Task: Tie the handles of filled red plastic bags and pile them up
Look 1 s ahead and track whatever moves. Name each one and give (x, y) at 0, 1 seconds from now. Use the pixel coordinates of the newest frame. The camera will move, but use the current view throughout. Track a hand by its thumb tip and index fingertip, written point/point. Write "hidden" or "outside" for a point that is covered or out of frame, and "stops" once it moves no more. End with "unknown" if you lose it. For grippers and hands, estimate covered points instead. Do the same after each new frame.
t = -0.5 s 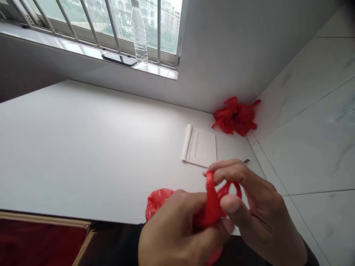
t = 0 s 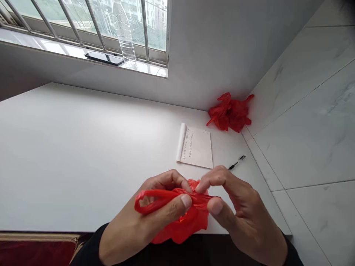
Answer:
filled red plastic bag: (182, 213) (177, 207)
left hand: (194, 193)/(191, 199) (189, 178)/(184, 186)
right hand: (206, 202)/(199, 194) (188, 190)/(180, 174)

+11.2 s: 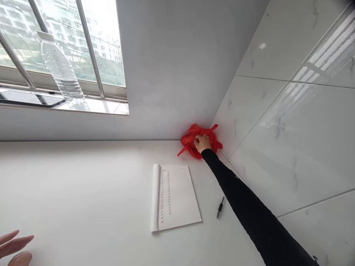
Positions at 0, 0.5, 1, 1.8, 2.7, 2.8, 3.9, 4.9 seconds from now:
filled red plastic bag: (194, 142) (194, 141) (183, 165) outside outside outside outside outside
right hand: (194, 139)/(196, 137) (190, 145)/(191, 142) (199, 175)/(193, 163) outside/(196, 261) outside outside outside (235, 261)/(227, 241)

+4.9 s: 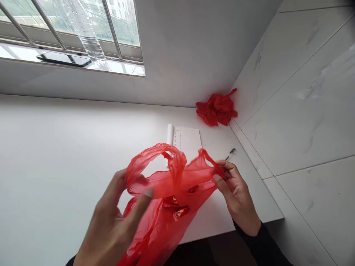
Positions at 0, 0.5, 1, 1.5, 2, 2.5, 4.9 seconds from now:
filled red plastic bag: (169, 203) (176, 201) (172, 206) (177, 205) (169, 205) (168, 208) (183, 208)
left hand: (149, 187)/(146, 174) (165, 192)/(166, 171) unknown
right hand: (218, 174)/(216, 166) (192, 194)/(190, 176) (235, 168)/(234, 169) (235, 163)/(230, 165) (211, 181)/(195, 174) (183, 197)/(174, 193) unknown

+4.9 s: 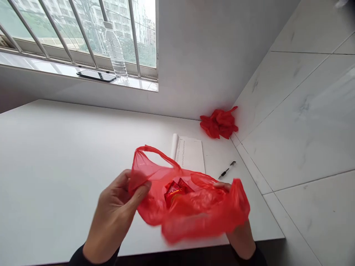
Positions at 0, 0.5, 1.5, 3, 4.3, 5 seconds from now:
filled red plastic bag: (186, 201) (187, 193) (197, 190) (185, 192) (187, 193) (184, 202)
left hand: (152, 182)/(147, 184) (160, 195)/(148, 165) (182, 188)/(177, 176) (186, 171)/(181, 166) (179, 191)/(180, 176) (160, 170)/(165, 171)

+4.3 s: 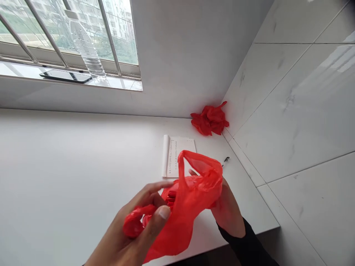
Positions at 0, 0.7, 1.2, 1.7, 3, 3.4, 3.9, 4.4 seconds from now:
filled red plastic bag: (179, 211) (176, 222) (186, 227) (187, 231) (178, 225) (171, 210) (167, 215) (170, 221)
left hand: (169, 210)/(171, 189) (145, 187)/(152, 185) (180, 213)/(180, 220) (176, 193)/(180, 199) (188, 199)/(182, 223) (174, 190)/(180, 195) (176, 218)/(174, 207) (174, 200)/(173, 196)
right hand: (212, 177)/(197, 172) (216, 178)/(211, 196) (195, 196)/(195, 201) unknown

